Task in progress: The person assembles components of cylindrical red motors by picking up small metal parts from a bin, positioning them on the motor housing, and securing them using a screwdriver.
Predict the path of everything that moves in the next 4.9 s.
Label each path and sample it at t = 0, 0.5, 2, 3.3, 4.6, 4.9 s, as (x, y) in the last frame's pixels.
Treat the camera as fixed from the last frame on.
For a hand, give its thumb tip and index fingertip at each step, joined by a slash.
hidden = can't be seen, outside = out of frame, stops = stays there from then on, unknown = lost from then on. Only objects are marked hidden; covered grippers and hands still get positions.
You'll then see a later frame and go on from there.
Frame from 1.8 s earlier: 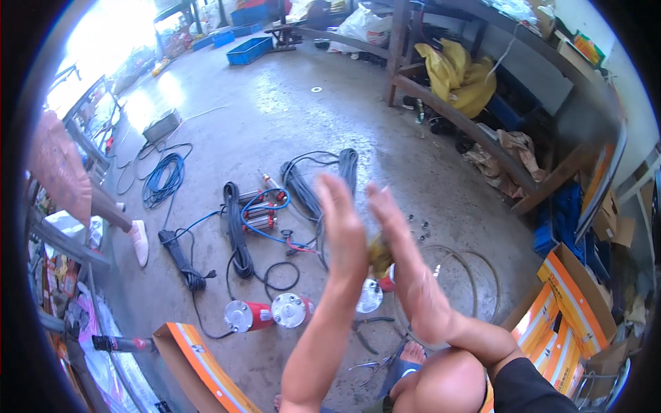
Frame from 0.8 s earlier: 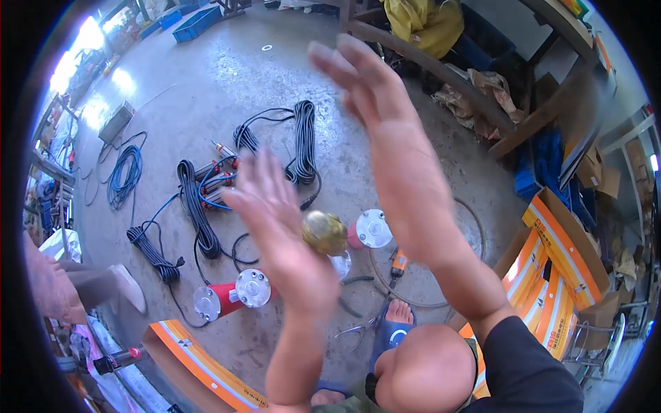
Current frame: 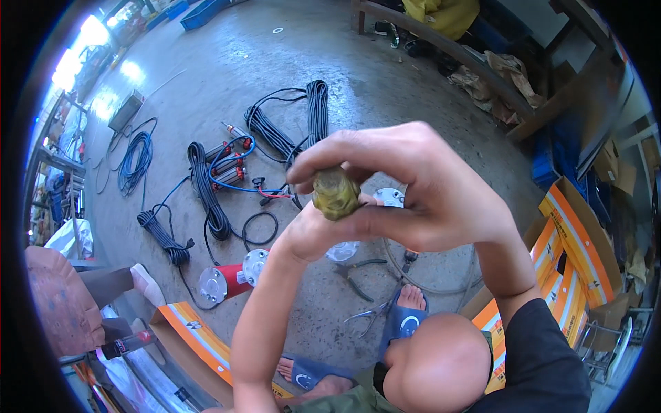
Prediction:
yellow-handled long screwdriver: (337, 196) (262, 200) (258, 252) (357, 212) (414, 212) (400, 193)
left hand: (371, 218)/(369, 188) (327, 214)/(317, 177) (312, 276)/(293, 212) (338, 245)/(321, 227) (390, 209)/(368, 201) (397, 213)/(374, 183)
right hand: (340, 213)/(304, 150) (285, 234)/(238, 160) (290, 269)/(239, 231) (338, 239)/(326, 230) (394, 229)/(408, 198) (365, 202)/(376, 184)

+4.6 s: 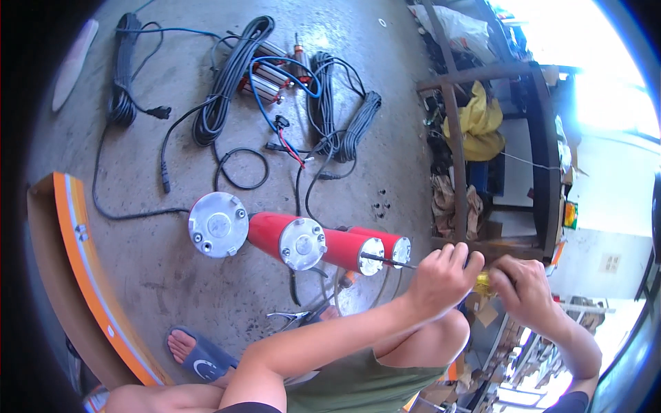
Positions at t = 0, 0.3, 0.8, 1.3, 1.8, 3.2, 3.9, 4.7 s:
left hand: (467, 274)/(467, 265) (473, 279)/(473, 258) (468, 277)/(477, 256) (463, 279)/(470, 259) (466, 281)/(469, 263) (470, 260)/(465, 258) (470, 266)/(464, 265) (456, 279)/(464, 252)
right hand: (486, 290)/(495, 280) (494, 275)/(495, 268) (490, 270)/(494, 281) (491, 258)/(495, 293) (490, 268)/(494, 288) (496, 294)/(491, 278) (508, 295)/(501, 295) (486, 302)/(513, 273)

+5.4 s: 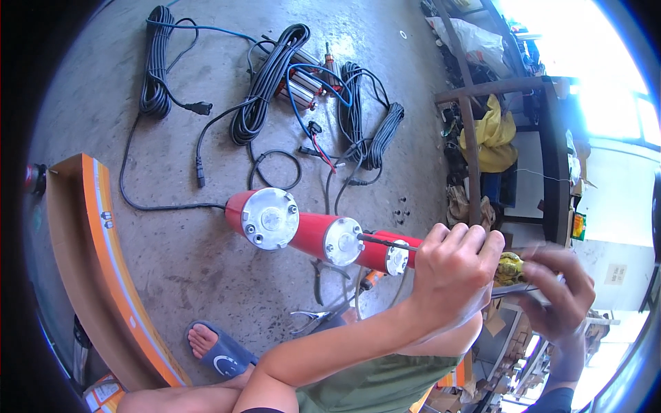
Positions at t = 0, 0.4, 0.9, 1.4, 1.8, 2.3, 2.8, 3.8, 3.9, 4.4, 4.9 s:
yellow-handled long screwdriver: (503, 268) (503, 277) (497, 273) (498, 273) (492, 271) (520, 283) (496, 276) (495, 292) (495, 292) (500, 284) (501, 286)
left hand: (476, 268)/(487, 250) (477, 269)/(487, 252) (474, 261)/(483, 247) (476, 265)/(484, 250) (475, 260)/(479, 245) (498, 269)/(500, 255) (478, 266)/(476, 252) (484, 262)/(470, 274) (483, 263)/(469, 274) (486, 267)/(476, 257) (479, 273)/(478, 256)
right hand: (499, 308)/(531, 259) (513, 288)/(533, 273) (508, 290)/(529, 270) (519, 273)/(530, 268) (501, 288)/(516, 257) (506, 313)/(529, 276) (495, 305)/(509, 271) (512, 307)/(520, 310) (511, 307)/(520, 311) (501, 324)/(532, 268) (489, 318)/(519, 278)

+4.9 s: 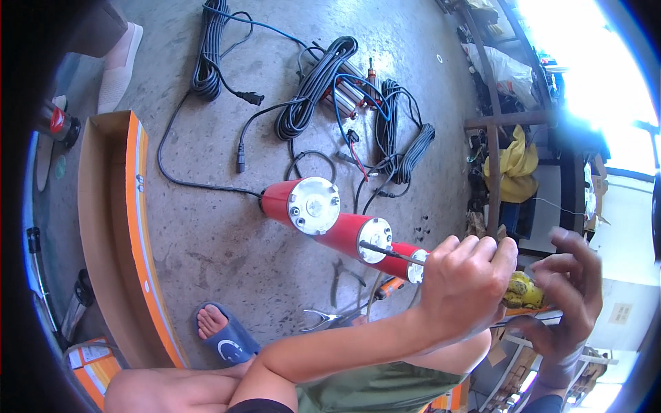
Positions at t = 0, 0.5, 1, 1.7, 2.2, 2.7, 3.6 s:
yellow-handled long screwdriver: (516, 290) (513, 284) (511, 283) (514, 271) (514, 264) (501, 264) (472, 228)
left hand: (498, 279)/(499, 261) (492, 272)/(498, 244) (495, 278)/(494, 255) (494, 267)/(496, 250) (493, 263)/(497, 245) (501, 268)/(500, 244) (423, 257)/(430, 236)
right hand: (507, 312)/(535, 278) (508, 304)/(535, 277) (492, 317)/(522, 257) (517, 263)/(532, 271) (519, 255)/(529, 260) (511, 259)/(529, 258) (529, 280)/(506, 246)

